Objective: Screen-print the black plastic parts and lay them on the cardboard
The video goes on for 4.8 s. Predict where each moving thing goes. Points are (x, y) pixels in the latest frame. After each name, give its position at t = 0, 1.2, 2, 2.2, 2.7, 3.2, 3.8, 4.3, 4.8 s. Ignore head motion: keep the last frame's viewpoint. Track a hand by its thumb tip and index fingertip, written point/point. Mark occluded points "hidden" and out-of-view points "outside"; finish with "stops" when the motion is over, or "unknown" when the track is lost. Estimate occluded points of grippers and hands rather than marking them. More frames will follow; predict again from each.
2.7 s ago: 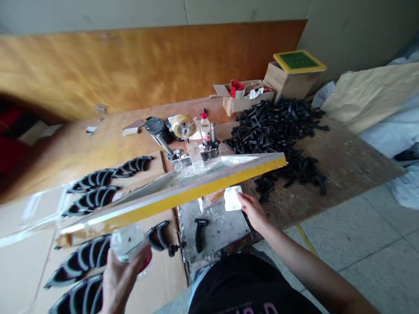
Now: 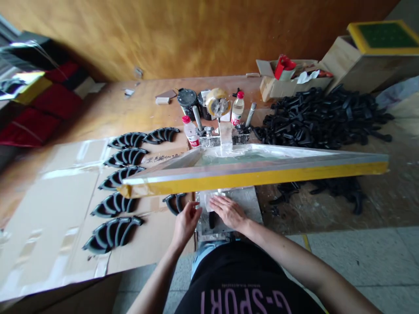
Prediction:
screen-printing frame with yellow edge: (245, 167) (245, 167) (245, 167) (245, 167) (245, 167) (245, 167) (237, 165) (235, 172) (231, 203)
white wiping cloth: (209, 201) (269, 146) hidden hidden hidden hidden hidden hidden hidden
black plastic handle: (212, 219) (219, 209) (225, 208) (226, 208) (277, 183) hidden hidden hidden hidden
black plastic handle: hidden hidden hidden hidden (324, 153) (240, 179) (228, 178) (226, 183) hidden
right hand: (216, 209)/(207, 204) (271, 144)/(266, 144) (266, 157)/(260, 157) (270, 168)/(266, 169) (307, 155)/(303, 152) (240, 181)/(237, 179) (230, 182)/(228, 180) (230, 187)/(228, 181) (243, 152)/(241, 139)

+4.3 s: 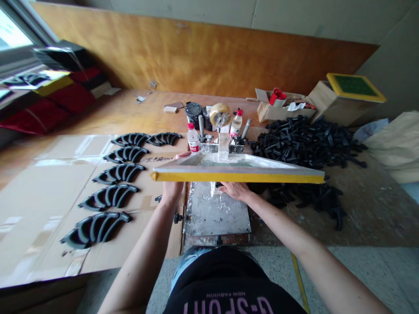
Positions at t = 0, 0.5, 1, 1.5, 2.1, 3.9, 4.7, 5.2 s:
screen-printing frame with yellow edge: (229, 166) (223, 199) (221, 199) (222, 199) (229, 184) (226, 198) (223, 199) (226, 199)
small wooden squeegee: (223, 145) (223, 145) (226, 168) (222, 182) (224, 149) (224, 149) (223, 176) (224, 152)
black plastic handle: (220, 185) hidden hidden hidden hidden (154, 207) stops
left hand: (182, 159)/(189, 158) (193, 189)/(193, 186) (195, 192)/(193, 186) (196, 192)/(194, 186) (183, 168)/(191, 166) (185, 182)/(192, 181) (195, 197)/(192, 190) (189, 185)/(191, 183)
right hand: (222, 190)/(221, 185) (237, 159)/(237, 147) (228, 170)/(226, 170) (226, 184)/(223, 185) (253, 148)/(251, 146) (251, 173)/(246, 169) (227, 180)/(224, 183) (229, 152)/(226, 139)

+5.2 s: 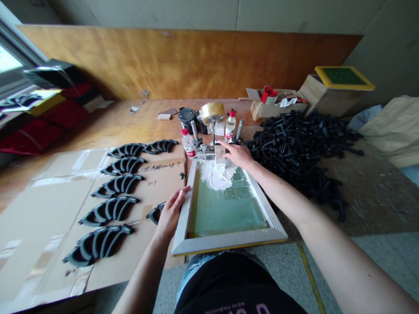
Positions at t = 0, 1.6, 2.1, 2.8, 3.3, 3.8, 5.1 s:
screen-printing frame with yellow edge: (224, 202) (233, 157) (233, 157) (223, 201) (222, 201) (223, 202) (217, 160)
small wooden squeegee: (220, 154) (220, 142) (220, 142) (220, 158) (223, 182) (219, 155) (220, 149)
black plastic handle: hidden (252, 186) (220, 185) hidden hidden hidden (148, 235)
right hand: (225, 154)/(221, 142) (254, 193)/(253, 186) (227, 188)/(219, 186) (224, 163)/(221, 152) (225, 185)/(224, 189) (223, 159)/(217, 146) (255, 183)/(256, 178)

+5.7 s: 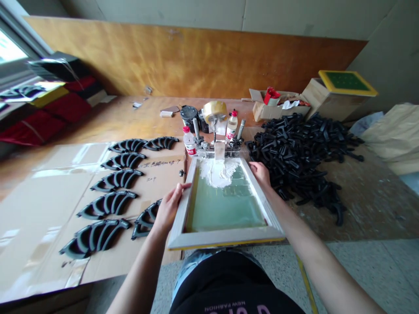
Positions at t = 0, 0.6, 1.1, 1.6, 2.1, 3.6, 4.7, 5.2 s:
screen-printing frame with yellow edge: (223, 199) (220, 199) (221, 199) (229, 162) (229, 157) stops
small wooden squeegee: (219, 151) (221, 185) (221, 179) (221, 143) stops
black plastic handle: hidden hidden hidden (222, 184) (172, 220) (119, 245) hidden (155, 214)
nested bunch of black plastic handles: (151, 216) (151, 216) (151, 216) (151, 216) (151, 216) (134, 217) (157, 155) (162, 157)
left hand: (183, 184)/(190, 184) (193, 200)/(191, 194) (193, 199)/(190, 193) (170, 156)/(184, 158) (178, 212)/(192, 213) (145, 230)/(145, 229) unknown

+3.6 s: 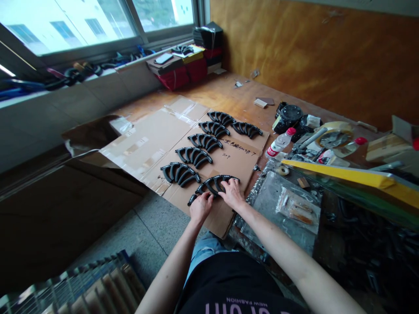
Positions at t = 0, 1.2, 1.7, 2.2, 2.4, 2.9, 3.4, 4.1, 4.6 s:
screen-printing frame with yellow edge: (347, 179) (347, 179) (347, 179) (347, 179) (347, 179) (347, 179) (277, 206) (272, 215) (283, 220)
small wooden squeegee: (336, 170) (336, 170) (336, 170) (336, 170) (336, 170) (336, 170) (336, 170) (327, 224) (352, 211)
black plastic handle: (197, 195) hidden (221, 188) (231, 192) (234, 195) stops
black plastic handle: hidden hidden hidden (347, 277) (344, 279) (307, 212) hidden hidden hidden
nested bunch of black plastic handles: (219, 184) (243, 138) (251, 145) stops
right hand: (220, 193)/(222, 185) (235, 146)/(240, 143) (277, 190)/(274, 185) (361, 282)/(347, 268) (365, 289)/(347, 271) (309, 218)/(305, 212) unknown

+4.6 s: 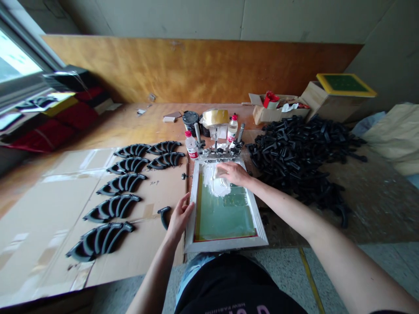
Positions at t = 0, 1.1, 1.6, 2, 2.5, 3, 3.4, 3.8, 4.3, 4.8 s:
screen-printing frame with yellow edge: (223, 202) (221, 156) (221, 156) (224, 195) (223, 202) (222, 202) (221, 201) (221, 201) (226, 171) (219, 160)
small wooden squeegee: (219, 172) (225, 151) (225, 151) (225, 151) (217, 165) (222, 170) (220, 186) (220, 183) (224, 147) (224, 147)
black plastic handle: hidden (266, 205) (231, 188) hidden hidden hidden hidden hidden (221, 188) (191, 212)
left hand: (195, 202)/(190, 195) (159, 219)/(163, 233) (170, 179)/(174, 184) (177, 185)/(189, 184) (196, 205)/(193, 198) (195, 205)/(193, 198) (195, 204)/(193, 198) (196, 204)/(192, 198) (171, 166)/(185, 165) (189, 212)/(196, 217)
right hand: (221, 177)/(215, 170) (263, 210)/(258, 205) (235, 189)/(230, 186) unknown

